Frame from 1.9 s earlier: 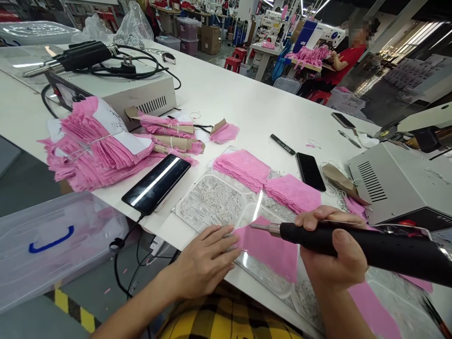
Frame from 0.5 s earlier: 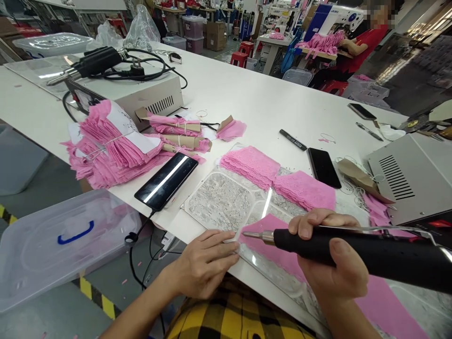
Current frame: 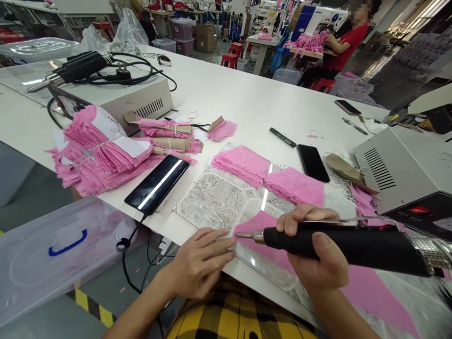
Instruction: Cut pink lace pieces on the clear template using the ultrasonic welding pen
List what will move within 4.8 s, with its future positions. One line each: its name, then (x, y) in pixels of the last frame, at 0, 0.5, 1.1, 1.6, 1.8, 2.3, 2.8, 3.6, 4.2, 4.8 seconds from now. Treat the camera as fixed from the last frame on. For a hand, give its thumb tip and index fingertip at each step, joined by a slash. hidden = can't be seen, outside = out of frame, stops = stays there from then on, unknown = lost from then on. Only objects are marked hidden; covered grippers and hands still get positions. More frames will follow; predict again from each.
black ultrasonic welding pen: (346, 245) (343, 246) outside outside (451, 257) outside (404, 238) outside outside outside
left hand: (217, 264)/(237, 257) (219, 263)/(238, 256) (219, 256)/(240, 249) (220, 254)/(242, 247) stops
right hand: (315, 231)/(313, 222) (311, 231)/(307, 222) (450, 242)/(444, 233) (405, 233)/(402, 229) (399, 231)/(396, 227) (399, 231)/(399, 227) (364, 217)/(365, 215) (441, 258)/(431, 249) (439, 256)/(426, 248) outside/(435, 266)

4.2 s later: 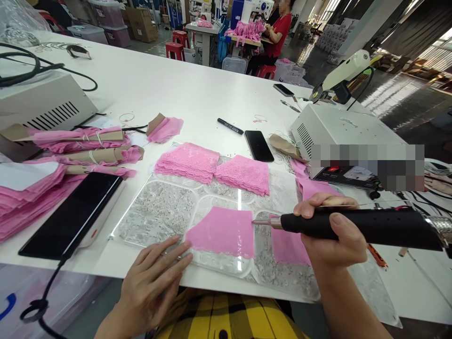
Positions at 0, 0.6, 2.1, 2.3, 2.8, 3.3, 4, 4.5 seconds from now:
black ultrasonic welding pen: (360, 226) (374, 242) (398, 228) (395, 227) (411, 237) (408, 236) (413, 243) (427, 243)
left hand: (172, 272)/(194, 258) (173, 271)/(195, 256) (286, 270)/(287, 255) (286, 272)/(287, 255) (284, 278)/(289, 261) (285, 280)/(290, 264) (284, 281)/(291, 266) (288, 269)/(289, 251)
right hand: (333, 216)/(327, 210) (345, 233)/(332, 225) (363, 214)/(363, 208) (360, 212)/(359, 210) (379, 226)/(371, 221) (379, 225)/(369, 222) (388, 232)/(376, 226) (393, 224)/(390, 219)

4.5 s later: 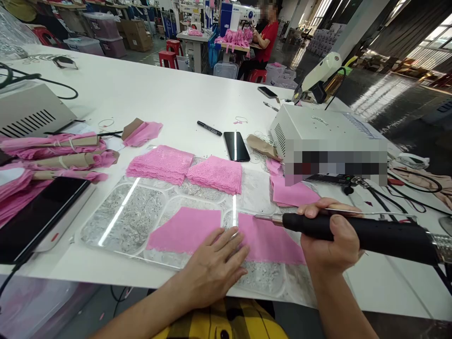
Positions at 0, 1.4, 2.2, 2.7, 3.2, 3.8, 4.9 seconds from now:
black ultrasonic welding pen: (357, 234) (377, 234) (396, 235) (419, 251) (448, 270) (449, 272) outside
left hand: (247, 268)/(250, 249) (243, 265)/(251, 251) (243, 264)/(251, 253) (241, 264)/(252, 253) (238, 262)/(250, 252) (237, 261)/(251, 250) (244, 267)/(256, 259)
right hand: (331, 218)/(330, 213) (346, 217)/(345, 215) (365, 217)/(360, 215) (382, 230)/(374, 230) (406, 244)/(395, 239) (413, 249)/(401, 247) outside

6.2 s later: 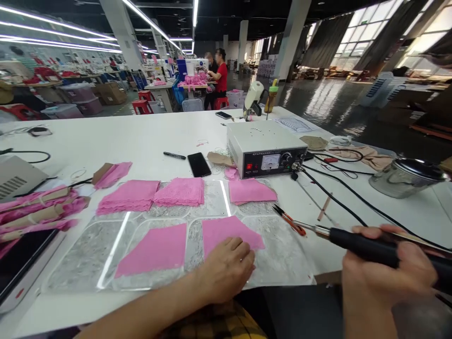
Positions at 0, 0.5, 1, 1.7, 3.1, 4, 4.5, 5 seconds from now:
pink mesh-backed lace panel: (155, 250) (155, 250) (155, 250) (148, 261) (177, 198) hidden hidden hidden
pink mesh-backed lace panel: (230, 234) (224, 231) (181, 244) (167, 251) (186, 195) hidden hidden hidden
pink lace piece: hidden hidden hidden hidden hidden (199, 193) (200, 193) (175, 242)
left hand: (253, 265)/(251, 262) (253, 236)/(253, 231) (146, 246)/(150, 246) (128, 279)/(134, 269) (168, 198)/(170, 191) (178, 198)/(175, 190) (163, 198)/(168, 197) unknown

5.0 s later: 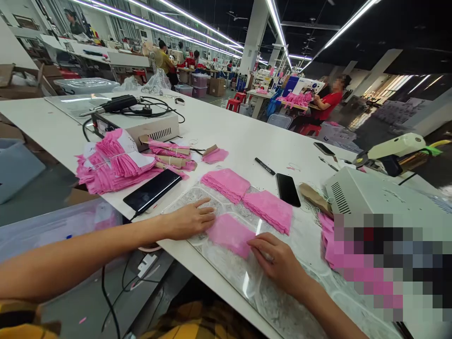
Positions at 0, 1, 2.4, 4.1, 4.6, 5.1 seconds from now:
pink lace piece: hidden (260, 201) (296, 206) (317, 275) (315, 289) (313, 305)
pink mesh piece: hidden hidden (370, 259) (370, 259) (370, 259) (359, 252)
right hand: (256, 243)/(246, 242) (260, 203)/(256, 207) (312, 198)/(314, 202) (370, 302)/(367, 288) unknown

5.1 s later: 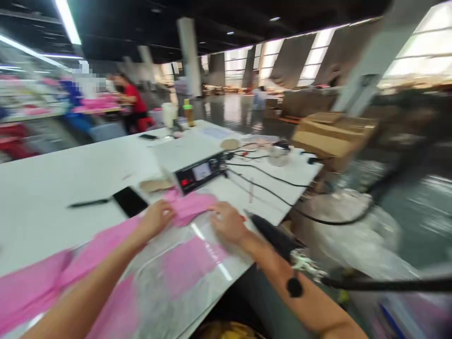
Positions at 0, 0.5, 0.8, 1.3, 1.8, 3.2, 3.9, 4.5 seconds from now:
pink mesh piece: (191, 206) (187, 212) (187, 238) (195, 264) (197, 261) (138, 301) (108, 334) (98, 336)
pink mesh piece: (191, 208) (184, 216) (182, 242) (189, 270) (191, 267) (182, 276) (181, 274) (190, 267)
left hand: (184, 220)/(182, 209) (174, 218)/(170, 218) (165, 248)/(166, 253) (170, 290)/(174, 298) (171, 285)/(175, 295) (106, 308)/(112, 307) outside (182, 296)/(185, 284)
right hand: (210, 217)/(202, 212) (194, 221)/(191, 217) (205, 234)/(201, 237) (214, 265)/(207, 272) (214, 264)/(207, 272) (192, 272)/(186, 271) (187, 274)/(189, 276) (196, 262)/(197, 267)

